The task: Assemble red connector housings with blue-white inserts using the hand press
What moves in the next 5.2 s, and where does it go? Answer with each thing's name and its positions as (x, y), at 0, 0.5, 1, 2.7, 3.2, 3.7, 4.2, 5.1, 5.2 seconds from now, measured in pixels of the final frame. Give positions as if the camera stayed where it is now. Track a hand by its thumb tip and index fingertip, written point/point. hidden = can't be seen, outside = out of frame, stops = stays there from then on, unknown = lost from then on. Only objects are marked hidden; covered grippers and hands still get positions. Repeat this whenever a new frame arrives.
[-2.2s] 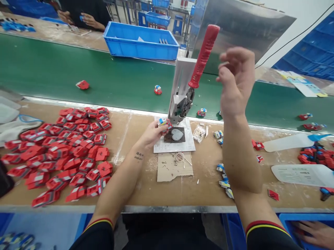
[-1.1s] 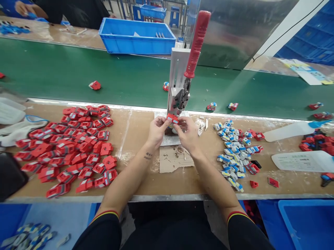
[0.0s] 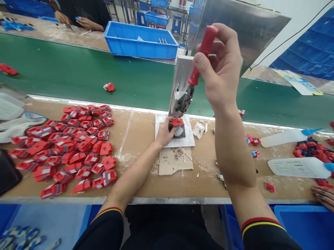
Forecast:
red-handled press lever: (202, 55) (195, 128) (196, 127) (183, 117) (183, 123) stops
red connector housing: (109, 177) (109, 177) (109, 177) (109, 177) (110, 175) (143, 152) (163, 136) (174, 153) (175, 154)
thin wooden cotton swab: hidden hidden hidden hidden hidden hidden (178, 154) (188, 149) (187, 151)
right hand: (202, 55)/(198, 30) (188, 134)/(182, 138) (192, 136)/(180, 138) (168, 130)/(175, 139) (186, 148)/(188, 152) (182, 154)/(180, 155) (181, 151)/(179, 154) (194, 149)/(197, 150) (192, 149)/(195, 151)

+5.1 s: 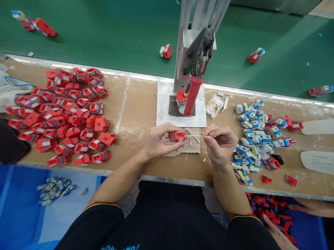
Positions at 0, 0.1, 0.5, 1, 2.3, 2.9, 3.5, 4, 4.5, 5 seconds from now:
red connector housing: (177, 137) (179, 138) (179, 140) (178, 139) (173, 126) (177, 133) (177, 133) (176, 132) (176, 130) (166, 119)
thin wooden cotton swab: (196, 135) (195, 137) (191, 137) (194, 135) (189, 136) (188, 137) (187, 137) (191, 136) (194, 136) hidden
left hand: (184, 143)/(183, 132) (186, 145)/(185, 134) (188, 147)/(186, 136) (186, 145)/(184, 135) (177, 133)/(177, 124) (183, 138)/(184, 132) (183, 138)/(183, 132) (182, 137)/(182, 131) (179, 135)/(179, 128) (166, 123)/(161, 111)
right hand: (205, 137)/(209, 138) (202, 137)/(206, 138) (196, 137)/(199, 139) (197, 135)/(201, 138) (188, 135)/(188, 139) (192, 137)/(195, 141) (190, 137)/(194, 141) (194, 135)/(197, 139) (195, 135)/(196, 139) (245, 119)/(245, 115)

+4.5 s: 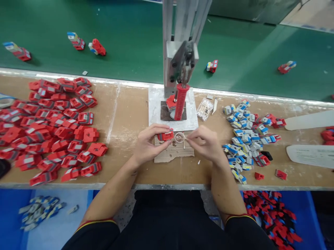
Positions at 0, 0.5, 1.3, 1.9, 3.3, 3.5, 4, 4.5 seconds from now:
red connector housing: (165, 136) (154, 124) (160, 130) (164, 133) (168, 145) (169, 149) (167, 142) (182, 168)
blue-white insert: hidden hidden (198, 136) (178, 138) (172, 157) (172, 161) (170, 153) (183, 184)
left hand: (171, 140)/(170, 133) (157, 129)/(151, 117) (164, 137)/(161, 124) (171, 142)/(165, 128) (173, 165)/(164, 136) (172, 172)/(166, 146) (171, 163)/(166, 138) (195, 185)/(188, 168)
right hand: (187, 138)/(188, 142) (232, 119)/(232, 115) (198, 141)/(204, 137) (178, 144)/(178, 136) (174, 165)/(170, 134) (173, 172)/(171, 140) (172, 162)/(170, 134) (165, 179)/(177, 155)

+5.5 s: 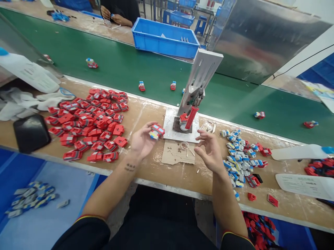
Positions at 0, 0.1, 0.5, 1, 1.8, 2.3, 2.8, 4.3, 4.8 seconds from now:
red-handled press lever: (192, 117) (192, 117) (204, 118) (223, 57) (223, 57) (194, 111) (226, 60) (200, 119) (189, 114)
red housing with fitted blue-white insert: (184, 119) (184, 119) (186, 118) (184, 120) (217, 107) (220, 103) stops
red connector housing: (158, 129) (161, 131) (167, 124) (174, 117) (172, 105) (172, 104) (177, 108) (184, 117) (184, 118)
blue-white insert: (154, 135) (155, 133) hidden hidden (164, 110) (168, 110) hidden hidden hidden
left hand: (156, 126)/(158, 125) (162, 122)/(163, 122) (185, 121)/(183, 118) (182, 125)/(181, 122) (171, 106)/(170, 100) (172, 104)/(170, 103) (180, 115)/(178, 106) (186, 123)/(186, 115) (186, 124)/(186, 115)
right hand: (190, 148)/(196, 136) (188, 143)/(192, 134) (213, 151)/(205, 132) (211, 112)/(212, 101) (212, 110)/(212, 106) (193, 135)/(187, 126) (213, 69)/(219, 51) (196, 123)/(197, 122) (217, 107)/(204, 108)

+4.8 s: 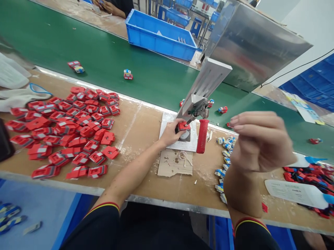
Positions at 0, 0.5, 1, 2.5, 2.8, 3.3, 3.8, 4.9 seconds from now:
red-handled press lever: (202, 136) (200, 128) (194, 128) stops
red connector housing: (110, 152) (110, 152) (110, 152) (169, 141) (174, 140) (180, 154) (176, 153) (177, 156)
thin wooden cotton swab: hidden hidden hidden hidden (190, 155) (191, 154) (195, 156) (183, 155)
right hand: (235, 132)/(223, 133) (168, 129)/(170, 131) (170, 150)/(175, 153) (183, 155)/(181, 158) (188, 155)/(188, 157) (196, 153)/(199, 156) (202, 154)/(203, 156) (187, 155)/(189, 157)

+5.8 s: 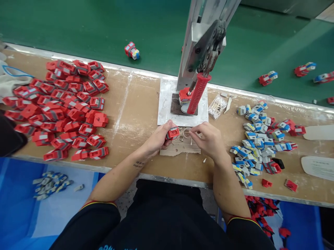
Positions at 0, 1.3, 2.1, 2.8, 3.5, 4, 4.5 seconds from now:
red connector housing: (173, 133) (174, 135) (168, 129) (172, 126) (178, 134) (182, 138) (193, 156)
thin wooden cotton swab: (191, 132) (207, 133) hidden hidden hidden hidden hidden
blue-white insert: hidden hidden hidden (192, 132) (186, 141) (186, 150) (196, 167)
left hand: (176, 115)/(175, 134) (179, 120)/(176, 135) (167, 109)/(175, 123) (173, 130)/(171, 118) (180, 147)/(179, 130) (184, 159)/(181, 134) (193, 171)/(195, 151)
right hand: (192, 131)/(193, 136) (211, 132)/(215, 136) (239, 114)/(235, 111) (189, 138)/(190, 127) (179, 146)/(188, 139) (197, 154)/(191, 143) (216, 146)/(190, 152)

